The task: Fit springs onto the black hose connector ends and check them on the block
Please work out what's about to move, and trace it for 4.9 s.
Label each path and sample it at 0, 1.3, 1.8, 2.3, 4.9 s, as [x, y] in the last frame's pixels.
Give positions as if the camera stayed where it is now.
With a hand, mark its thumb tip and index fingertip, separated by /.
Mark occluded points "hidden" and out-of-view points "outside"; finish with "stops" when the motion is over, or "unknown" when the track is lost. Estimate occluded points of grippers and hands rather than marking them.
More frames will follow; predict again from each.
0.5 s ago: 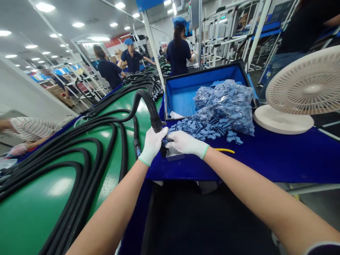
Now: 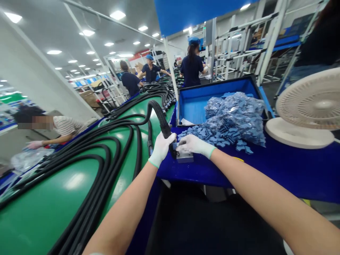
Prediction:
black corrugated hose: [153, 106] [161, 136] stops
black corrugated hose: [118, 147] [106, 144] [138, 155] [167, 166] hidden
yellow and black pliers: [236, 159] [236, 159] [236, 159] [225, 150] hidden
left hand: [173, 133]/[171, 131] [122, 172]/[121, 173] [241, 183]/[251, 165] [199, 158]/[193, 158] unknown
right hand: [178, 149]/[182, 149] [165, 217]/[153, 194] unknown

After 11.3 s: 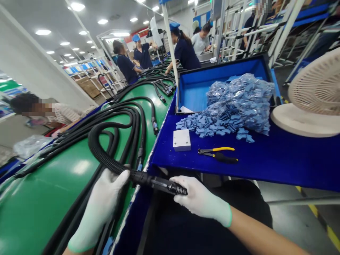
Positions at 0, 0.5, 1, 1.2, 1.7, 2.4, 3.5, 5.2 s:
black corrugated hose: [95, 142] [127, 151] [148, 158] [116, 159] [118, 153] [121, 151] [170, 151] [132, 144]
yellow and black pliers: [216, 154] [216, 154] [213, 142] [208, 150] [181, 154] [183, 155] [215, 153] [215, 153]

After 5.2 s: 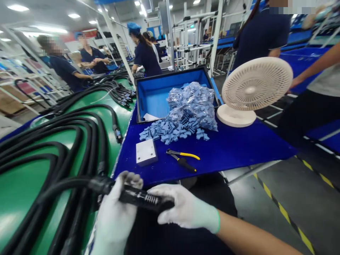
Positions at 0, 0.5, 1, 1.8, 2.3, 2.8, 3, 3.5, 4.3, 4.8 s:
black corrugated hose: [66, 184] [74, 86] [97, 86] [83, 98] [57, 223] [57, 223] [57, 223] hidden hidden hidden
black corrugated hose: [61, 156] [61, 156] [61, 156] [61, 156] [35, 230] hidden outside [55, 174] [52, 207] [56, 195]
small blue plastic clip: hidden [210, 134] [182, 138] [103, 167] outside outside hidden hidden hidden hidden
left hand: [126, 178]/[129, 174] [123, 131]/[122, 129] [135, 133]/[134, 132] [97, 143]/[100, 139] outside unknown
right hand: [164, 204]/[160, 185] [210, 138]/[209, 134] [179, 143]/[182, 142] [135, 159]/[139, 156] [136, 159]/[139, 157] [128, 165]/[132, 165] [84, 254]/[74, 221] [136, 234]/[131, 223] [151, 213]/[148, 210] [180, 162]/[181, 163]

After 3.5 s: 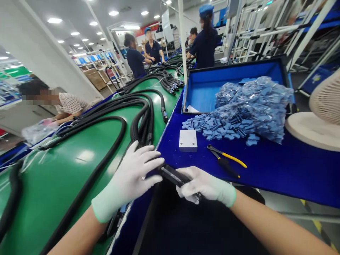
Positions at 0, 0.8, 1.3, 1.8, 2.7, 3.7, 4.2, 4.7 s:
black corrugated hose: [134, 131] [129, 152] [129, 145] [134, 139] [136, 137] [133, 141] [134, 133] [136, 125]
yellow and black pliers: [225, 160] [225, 160] [224, 152] [198, 158] [196, 156] [234, 152] stops
left hand: [157, 170]/[163, 158] [179, 179]/[185, 180] [179, 159]/[179, 154] [182, 148]/[182, 144] [190, 138]/[191, 133] [196, 159]/[205, 158] unknown
right hand: [183, 197]/[177, 187] [191, 189]/[189, 185] [224, 158]/[225, 159] [195, 172]/[181, 157] [198, 162]/[197, 159] [200, 172]/[197, 143] unknown

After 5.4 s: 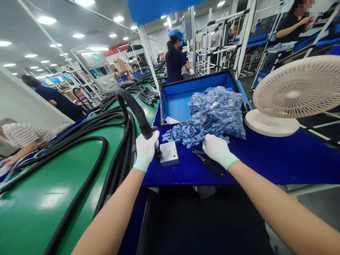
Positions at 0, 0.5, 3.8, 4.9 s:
black corrugated hose: [122, 94] [129, 94] hidden [114, 164]
black corrugated hose: [101, 156] [101, 156] hidden [115, 148]
yellow and black pliers: [208, 161] [208, 161] [206, 152] [178, 166]
small blue plastic clip: [205, 141] [166, 145] hidden hidden
right hand: [206, 143]/[208, 142] [167, 149]/[168, 151] [212, 163]/[212, 160] [185, 176]/[169, 165]

